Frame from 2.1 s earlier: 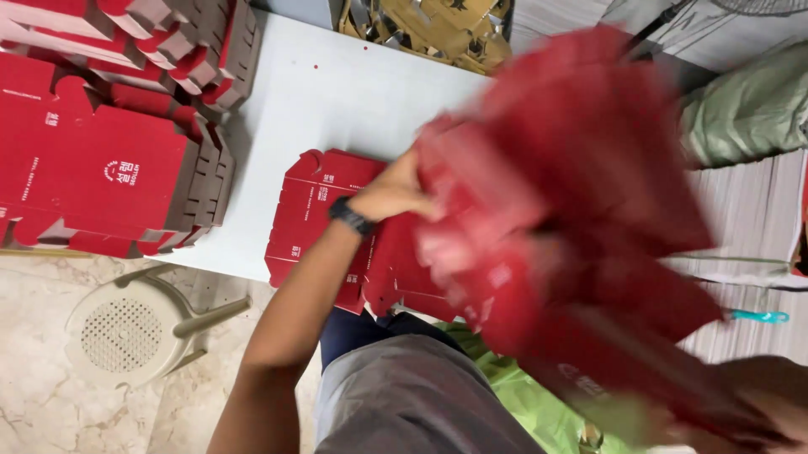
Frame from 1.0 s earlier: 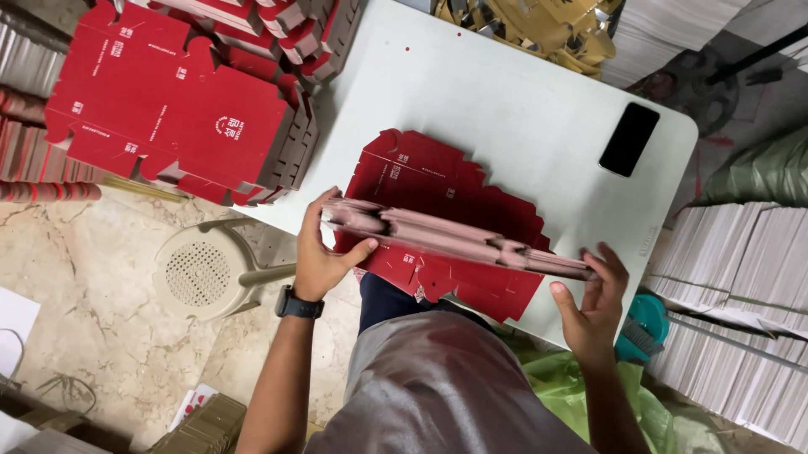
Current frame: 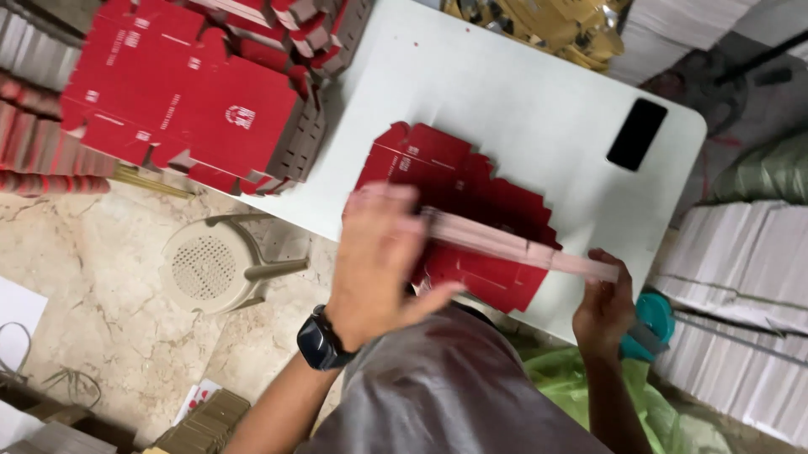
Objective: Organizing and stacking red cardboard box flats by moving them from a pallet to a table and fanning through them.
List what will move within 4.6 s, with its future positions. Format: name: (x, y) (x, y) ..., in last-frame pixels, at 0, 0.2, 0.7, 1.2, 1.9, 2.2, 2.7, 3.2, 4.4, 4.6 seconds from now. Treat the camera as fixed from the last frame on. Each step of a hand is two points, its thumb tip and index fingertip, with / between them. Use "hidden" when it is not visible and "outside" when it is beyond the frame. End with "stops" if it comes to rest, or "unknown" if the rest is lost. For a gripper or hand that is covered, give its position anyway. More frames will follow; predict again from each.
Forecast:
stack of red cardboard box flats: (486, 240) (507, 245) (529, 164) (185, 130) (171, 93) stops
stack of red cardboard box flats: (454, 206) (454, 206) (454, 206) (454, 206) (454, 206) (452, 214) (464, 226) (462, 222) (471, 239) (478, 233)
left hand: (456, 267)/(387, 190) (527, 228)/(560, 193) (380, 266)/(351, 248) (158, 182)/(173, 205) (210, 201)/(248, 237) (368, 194)/(361, 182) (400, 205)/(375, 189) (405, 184)/(369, 176) (404, 229)/(363, 175) (403, 217)/(376, 169)
right hand: (598, 275)/(603, 257) (599, 278)/(602, 261) (690, 184)/(695, 153) (241, 76)/(260, 71) (263, 68)/(261, 45) (532, 225)/(573, 229) (527, 256)/(549, 264) (529, 265)/(554, 264) (573, 276)/(618, 249) (586, 269)/(628, 243)

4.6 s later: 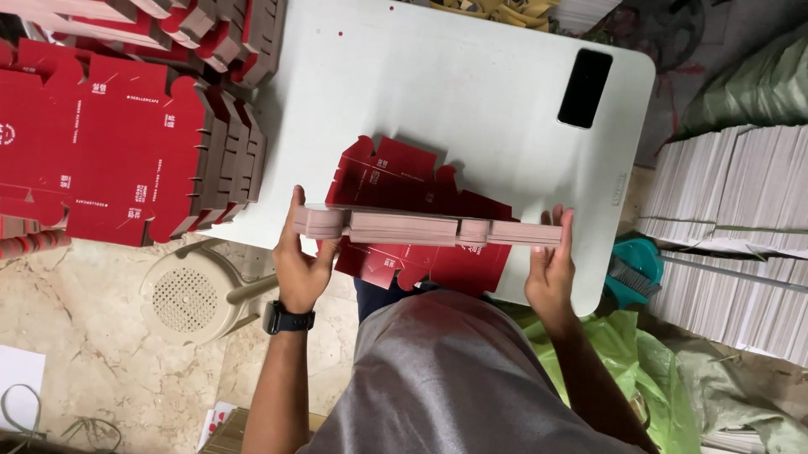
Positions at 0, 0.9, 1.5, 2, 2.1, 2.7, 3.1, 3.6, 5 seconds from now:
stack of red cardboard box flats: (427, 227) (388, 253) (409, 313) (414, 354) (414, 362) (409, 370) (418, 364) (427, 360) (432, 357)
left hand: (338, 231)/(296, 188) (231, 164)/(284, 151) (284, 233)/(251, 207) (423, 327)/(396, 305) (414, 336)/(397, 307) (390, 365)/(388, 320) (381, 356)/(418, 260) (396, 360)/(442, 278) (405, 356)/(447, 276)
right hand: (540, 245)/(576, 213) (530, 257)/(547, 215) (479, 331)/(506, 309) (537, 434)/(452, 339) (531, 432)/(461, 333) (528, 438)/(472, 334) (508, 370)/(489, 313) (525, 453)/(531, 368) (514, 394)/(506, 371)

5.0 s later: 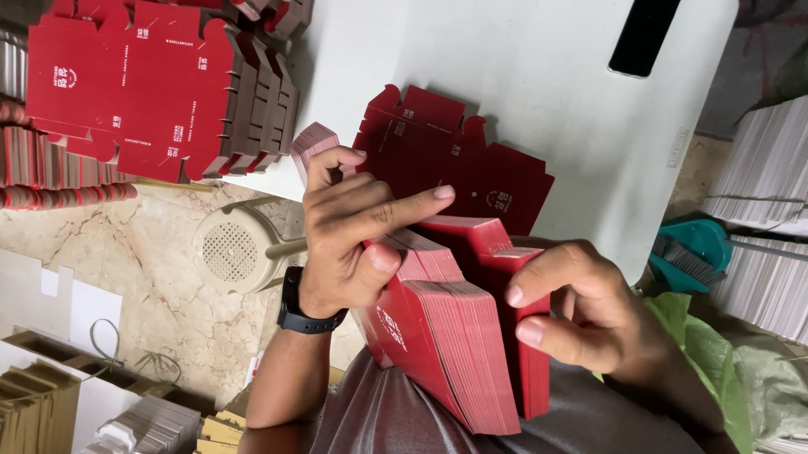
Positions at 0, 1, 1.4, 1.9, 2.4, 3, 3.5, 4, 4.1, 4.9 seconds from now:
stack of red cardboard box flats: (439, 296) (440, 290) (443, 284) (442, 280) (443, 285) (446, 288) (447, 283) (448, 282) (443, 284) (442, 291)
right hand: (513, 321)/(505, 295) (517, 317)/(519, 288) (508, 365)/(531, 277) (523, 331)/(546, 280) (508, 367)/(522, 290) (513, 371)/(523, 293) (509, 368)/(523, 291) (522, 319)/(551, 255) (512, 314)/(493, 286) (503, 374)/(512, 308)

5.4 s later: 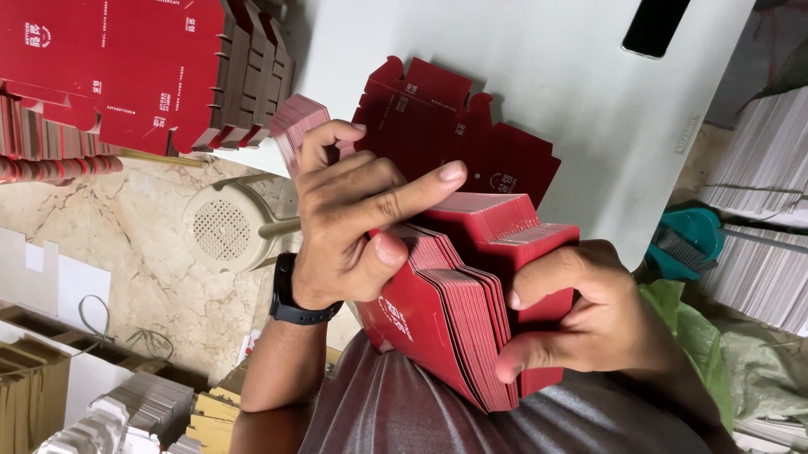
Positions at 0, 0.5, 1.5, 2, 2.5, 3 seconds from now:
right hand: (505, 372)/(520, 303) (506, 366)/(519, 298) (502, 359)/(515, 297) (510, 387)/(513, 297) (497, 355)/(513, 293) (507, 311)/(503, 304)

